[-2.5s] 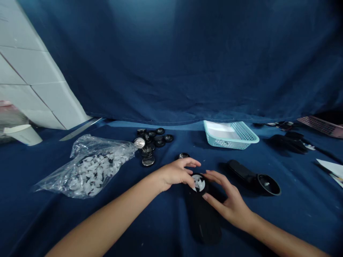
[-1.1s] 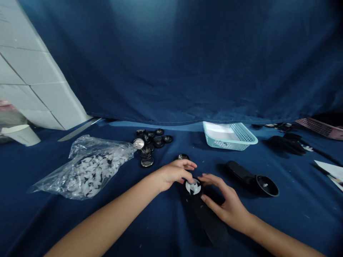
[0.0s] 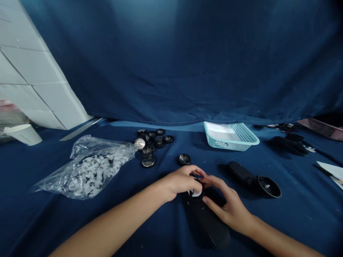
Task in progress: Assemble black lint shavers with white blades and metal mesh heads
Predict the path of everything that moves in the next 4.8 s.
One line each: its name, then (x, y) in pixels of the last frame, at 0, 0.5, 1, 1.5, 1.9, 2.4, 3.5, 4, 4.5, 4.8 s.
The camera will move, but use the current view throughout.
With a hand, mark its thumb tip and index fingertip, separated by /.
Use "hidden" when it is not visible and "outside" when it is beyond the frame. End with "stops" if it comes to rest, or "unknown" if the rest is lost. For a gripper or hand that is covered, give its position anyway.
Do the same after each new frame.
black lint shaver body: (205, 214) (205, 214) (205, 212) (204, 214) (205, 213) (205, 217) (198, 221) (198, 218) stops
round metal mesh head: (184, 159) (184, 159) (184, 159) (184, 159) (184, 159) (184, 159) (185, 157) (206, 172) (199, 187) (198, 186)
left hand: (200, 193)/(208, 178) (198, 186)/(203, 170) (195, 196)/(205, 175) (203, 192)/(206, 174) (192, 196)/(203, 173) (204, 189)/(207, 179) (189, 214)/(206, 185) (191, 209)/(208, 176) (192, 211)/(208, 175) (194, 211)/(208, 175)
right hand: (207, 198)/(203, 178) (207, 198)/(203, 179) (206, 198)/(204, 179) (206, 198)/(203, 178) (205, 198)/(203, 178) (205, 199)/(202, 181) (182, 163)/(176, 156) (211, 180)/(214, 173) (203, 199)/(201, 188) (200, 199)/(199, 176)

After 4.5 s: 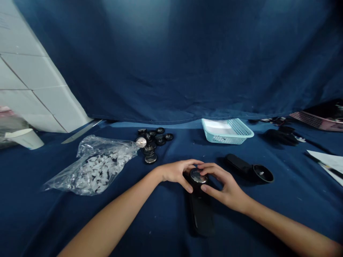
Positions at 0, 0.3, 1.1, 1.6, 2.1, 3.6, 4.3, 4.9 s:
black lint shaver body: (201, 203) (201, 202) (200, 205) (200, 204) (201, 205) (206, 207) (201, 215) (210, 196)
round metal mesh head: (199, 176) (198, 176) (198, 178) (198, 177) (199, 178) (201, 179) (202, 188) (199, 170)
left hand: (194, 197)/(206, 166) (195, 197)/(207, 166) (194, 199)/(206, 165) (192, 198)/(206, 165) (195, 197)/(207, 163) (199, 200)/(207, 158) (194, 206)/(210, 183) (205, 190)/(207, 159)
right hand: (203, 186)/(201, 177) (201, 187)/(198, 166) (208, 183)/(207, 169) (214, 174)/(210, 165) (202, 186)/(204, 165) (202, 190)/(193, 172) (214, 192)/(192, 202) (197, 176)/(197, 166)

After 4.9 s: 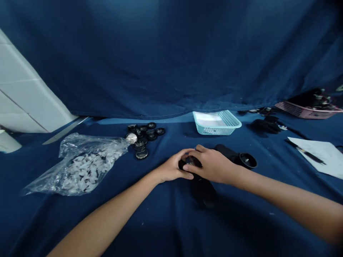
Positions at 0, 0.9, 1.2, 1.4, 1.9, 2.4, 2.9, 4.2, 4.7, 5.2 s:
left hand: (195, 180)/(196, 151) (195, 174)/(191, 144) (195, 175)/(192, 144) (194, 177)/(193, 145) (193, 180)/(195, 145) (193, 183)/(196, 148) (192, 183)/(194, 147) (194, 185)/(192, 145) (195, 186)/(193, 146) (197, 186)/(194, 155)
right hand: (186, 168)/(187, 158) (191, 167)/(187, 151) (193, 168)/(184, 157) (199, 169)/(181, 159) (192, 172)/(184, 172) (189, 174)/(185, 167) (188, 174)/(186, 166) (192, 175)/(186, 169) (189, 172)/(190, 168) unknown

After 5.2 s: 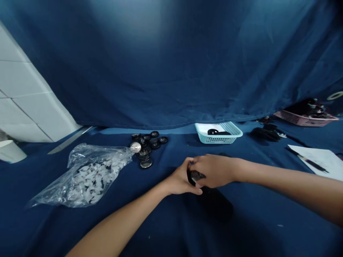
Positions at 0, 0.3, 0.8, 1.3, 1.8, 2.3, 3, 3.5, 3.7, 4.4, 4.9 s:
black lint shaver body: (211, 196) (212, 198) (167, 142) (159, 139) (176, 160) (203, 185) (196, 170) (196, 173) (193, 172) (180, 159) (171, 158)
round metal mesh head: (197, 176) (197, 178) (160, 127) (156, 124) (183, 145) (209, 175) (213, 168) (215, 170) (217, 170) (195, 142) (189, 140)
black lint shaver body: (242, 160) (242, 160) (242, 160) (242, 160) (242, 160) (242, 160) (242, 160) (242, 160) (242, 160) (242, 160) (234, 164)
left hand: (203, 195)/(199, 163) (204, 194)/(199, 165) (167, 138)/(159, 129) (160, 134)/(152, 126) (181, 160)/(180, 141) (212, 203)/(204, 151) (194, 153)/(201, 153) (195, 160)/(200, 154) (200, 166)/(200, 152) (185, 139)/(189, 149) (178, 134)/(183, 146)

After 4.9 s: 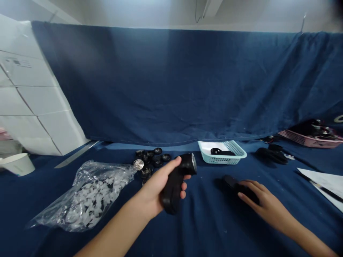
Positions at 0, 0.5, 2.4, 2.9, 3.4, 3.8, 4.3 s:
black lint shaver body: (176, 182) (176, 185) outside outside outside outside hidden
black lint shaver body: (241, 190) (247, 188) hidden hidden (223, 166) (216, 177) (216, 177)
left hand: (183, 157)/(187, 169) (181, 158)/(193, 179) outside unknown
right hand: (241, 193)/(239, 183) (248, 191)/(247, 186) unknown

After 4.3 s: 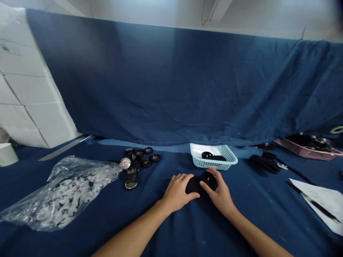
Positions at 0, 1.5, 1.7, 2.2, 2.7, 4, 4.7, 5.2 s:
black lint shaver body: (200, 183) (198, 198) (200, 191) (192, 184) (191, 184) (192, 187) (190, 188) (190, 191)
left hand: (201, 196)/(195, 177) (201, 193)/(197, 172) (200, 189)/(203, 172) (192, 178)/(195, 163) (191, 177)/(194, 163) (183, 180)/(200, 172) (187, 185)/(198, 165) (187, 187)/(197, 166)
right hand: (203, 181)/(208, 169) (203, 188)/(199, 185) (203, 190)/(199, 183) (196, 196)/(194, 188) (195, 196)/(196, 197) (195, 203)/(199, 202) (197, 202)/(200, 206) (195, 205)/(200, 210)

